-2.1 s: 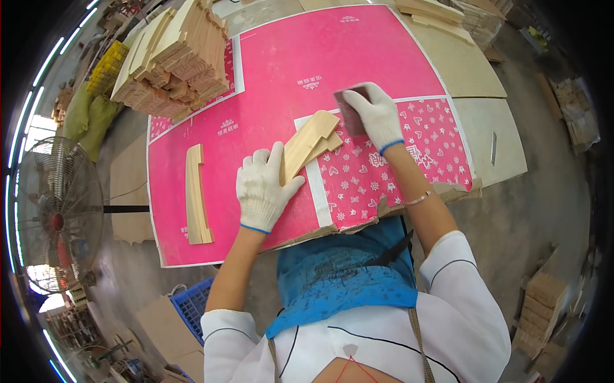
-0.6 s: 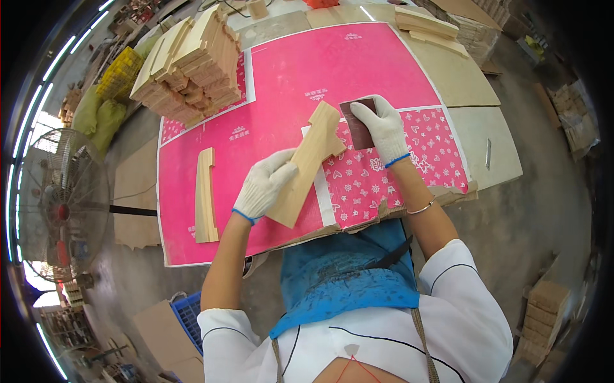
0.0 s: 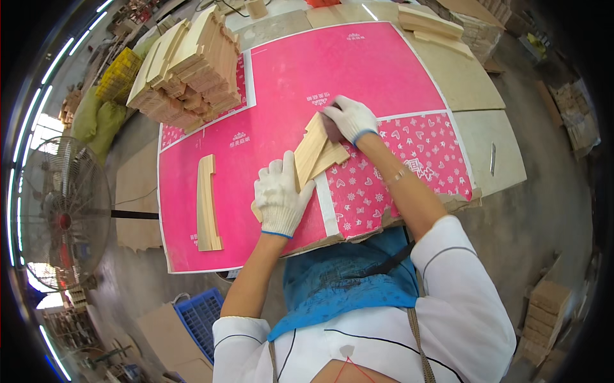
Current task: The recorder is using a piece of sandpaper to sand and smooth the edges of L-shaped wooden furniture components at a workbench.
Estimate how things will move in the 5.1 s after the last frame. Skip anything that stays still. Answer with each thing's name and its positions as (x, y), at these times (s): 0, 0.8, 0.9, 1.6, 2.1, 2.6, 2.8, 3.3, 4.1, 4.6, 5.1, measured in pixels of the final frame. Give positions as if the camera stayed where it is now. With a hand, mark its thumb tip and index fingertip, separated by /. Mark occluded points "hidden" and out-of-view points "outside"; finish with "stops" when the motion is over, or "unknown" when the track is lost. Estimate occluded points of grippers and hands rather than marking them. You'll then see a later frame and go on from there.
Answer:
dark brown sandpaper: (331, 125) (340, 142) (319, 170) (342, 173) (341, 213) (353, 198) (342, 195) (372, 168) (373, 164) (347, 149) (344, 144)
notched wooden piece: (298, 165) (298, 158) (304, 162) (308, 232) (312, 235) (314, 232) (308, 235) (197, 213) (205, 204) stops
notched wooden piece: (322, 161) (322, 161) (322, 161) (322, 161) (322, 161) (322, 161) (322, 161) (322, 161) (322, 161) (296, 173) (304, 172)
left hand: (309, 184)/(288, 155) (304, 184)/(280, 154) (304, 191)/(279, 159) (290, 227)/(327, 227) (285, 230)/(322, 222) (288, 229)/(326, 225) (292, 231)/(328, 230) (195, 213)/(195, 200) (243, 201)/(208, 177) (311, 186)/(293, 159) (310, 184)/(292, 157)
right hand: (328, 111)/(335, 110) (334, 130)/(336, 126) (318, 148)/(320, 141) (339, 156)/(341, 149) (334, 202)/(340, 197) (343, 178)/(348, 174) (341, 176)/(339, 168) (371, 148)/(369, 148) (372, 145)/(371, 144) (343, 131)/(351, 130) (340, 126)/(348, 125)

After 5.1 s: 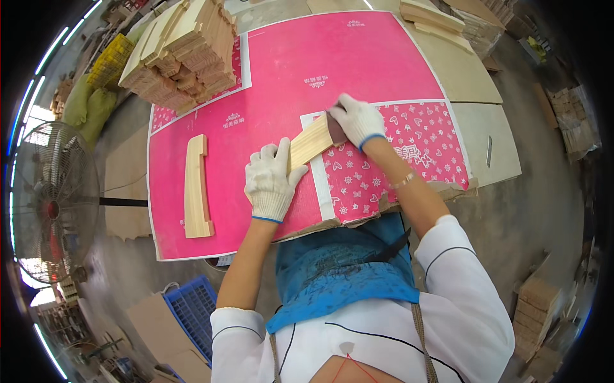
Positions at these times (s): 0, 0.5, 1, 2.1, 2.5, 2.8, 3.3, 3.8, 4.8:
dark brown sandpaper: (336, 128) (359, 133) (344, 142) (340, 132) (321, 156) (330, 146) (332, 151) (314, 167) (333, 161)
notched wooden piece: (296, 153) (292, 151) (290, 153) (295, 178) (292, 190) (261, 174) (257, 219) (284, 232) (252, 237)
left hand: (300, 169)/(282, 141) (291, 166)/(272, 141) (295, 173)/(274, 147) (292, 214)/(271, 174) (283, 215)/(272, 169) (294, 213)/(287, 187) (279, 201)/(269, 175) (280, 216)/(285, 192) (271, 219)/(267, 196)
right hand: (333, 110)/(340, 110) (356, 112)/(360, 114) (336, 123)/(344, 123) (333, 121)/(333, 116) (311, 133)/(308, 130) (321, 124)/(316, 123) (324, 124)/(319, 124) (302, 150)/(307, 145) (325, 139)/(326, 139)

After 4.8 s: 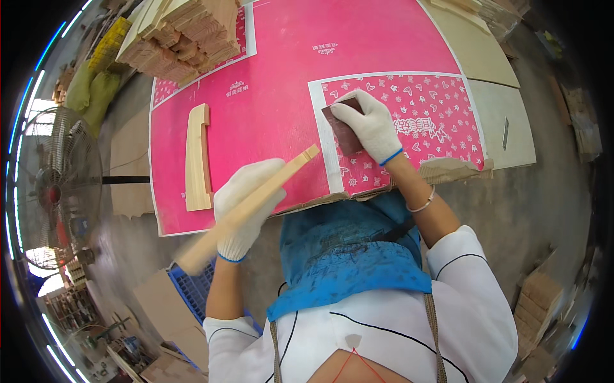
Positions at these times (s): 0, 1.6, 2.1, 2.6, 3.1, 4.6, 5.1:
dark brown sandpaper: (342, 129) (307, 164) (332, 95) (345, 112) (306, 95) (303, 151) (314, 176)
notched wooden piece: (251, 205) (291, 173) (291, 146) (289, 142) (270, 140) (288, 201) (286, 203)
left hand: (275, 188)/(271, 163) (273, 163)/(288, 152) (299, 167)/(271, 133) (293, 161)/(266, 133) (279, 163)/(251, 136) (267, 196)/(302, 183) (269, 198)/(301, 185)
right hand: (335, 106)/(335, 106) (295, 156)/(295, 148) (319, 76)/(328, 74) (334, 93)/(344, 91) (292, 75)/(302, 74) (294, 135)/(297, 127) (302, 159)/(307, 153)

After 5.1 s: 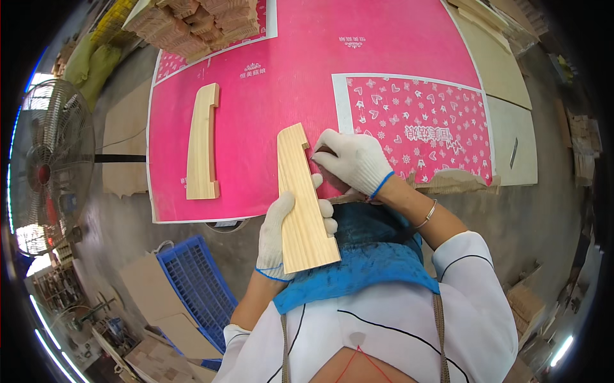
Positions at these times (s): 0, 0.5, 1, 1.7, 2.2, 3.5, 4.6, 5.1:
dark brown sandpaper: (329, 170) (339, 156) (351, 132) (365, 141) (309, 129) (373, 157) (375, 166) (375, 166)
notched wooden piece: (201, 142) (201, 142) (201, 142) (201, 142) (267, 172) outside hidden hidden
notched wooden piece: (301, 197) (304, 196) (254, 158) (202, 130) (259, 166) hidden hidden hidden
notched wooden piece: (211, 144) (211, 144) (211, 144) (211, 144) (277, 172) outside hidden hidden
left hand: (284, 191)/(317, 180) (291, 193)/(318, 182) (251, 181)/(259, 166) (224, 145)/(179, 121) (281, 173)/(268, 143) outside outside unknown
right hand: (319, 152)/(325, 147) (322, 132)/(331, 128) (348, 104)/(348, 102) (363, 118)/(362, 116) (299, 114)/(300, 104) (374, 142)/(372, 137) (372, 155)/(373, 146) (370, 154)/(370, 145)

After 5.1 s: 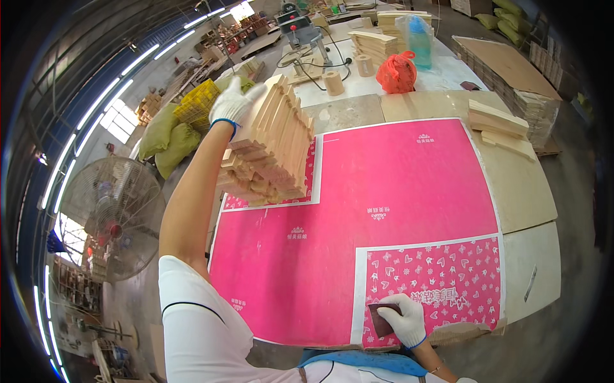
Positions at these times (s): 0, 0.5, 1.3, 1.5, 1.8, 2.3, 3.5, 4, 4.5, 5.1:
dark brown sandpaper: (383, 320) (393, 309) (536, 157) (530, 136) (522, 131) (523, 132) (528, 161) (501, 188) (395, 319) (396, 275)
small stack of wooden pieces: (497, 119) (497, 119) (497, 119) (497, 119) (492, 121) (491, 121) (391, 228) stops
notched wooden piece: (508, 143) (508, 143) (508, 143) (508, 143) (508, 143) (508, 143) (508, 141) (460, 197) (353, 314) (389, 268)
left hand: (261, 90)/(235, 81) (360, 266)/(354, 231) (453, 112)/(438, 120) (457, 102)/(445, 109) (465, 99)/(459, 106) (455, 112)/(454, 112) (488, 132)/(485, 136) (439, 219)/(428, 203) (315, 319)/(321, 283) (366, 315)/(371, 276)
right hand: (380, 310)/(382, 303) (398, 297)/(399, 289) (539, 142)/(535, 142) (534, 125)/(531, 125) (522, 118)/(519, 120) (526, 121)/(522, 122) (526, 144)/(528, 145) (510, 170)/(501, 167) (402, 303)/(405, 295) (411, 259)/(400, 246)

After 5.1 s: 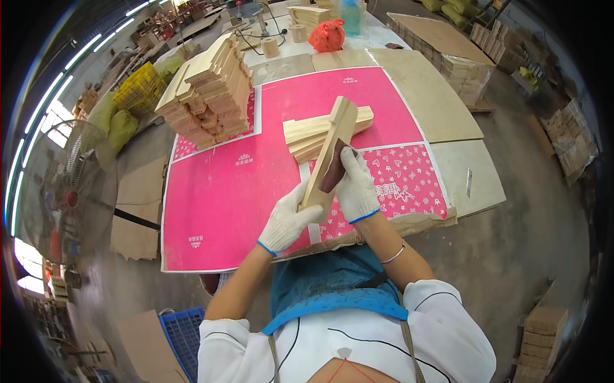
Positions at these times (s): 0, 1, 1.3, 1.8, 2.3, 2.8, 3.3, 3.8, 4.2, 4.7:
dark brown sandpaper: (335, 168) (357, 175) (335, 157) (297, 169) (363, 158) (338, 173) (335, 168) (365, 203) (363, 191) (341, 187)
small stack of wooden pieces: (319, 135) (319, 135) (317, 144) (283, 193) (308, 171) (305, 198) (304, 199) (305, 189) (304, 195) (299, 198)
notched wooden piece: (327, 156) (323, 129) (319, 130) (290, 182) (298, 185) (300, 189) (299, 190) (300, 180) (302, 184) (297, 188)
left hand: (317, 206)/(313, 174) (309, 124)/(305, 104) (321, 136)/(314, 139) (302, 192)/(314, 187) (299, 210)/(296, 169) (306, 208)/(298, 168) (305, 207)/(298, 167) (298, 197)/(295, 167) (301, 206)/(292, 169) (297, 211)/(293, 171)
right hand: (344, 149)/(333, 144) (361, 159)/(355, 160) (343, 139)/(335, 141) (282, 164)/(279, 172) (361, 143)/(352, 145) (334, 158)/(334, 159) (333, 154)/(334, 157) (367, 184)/(361, 185) (363, 172)/(357, 176) (337, 168)/(333, 172)

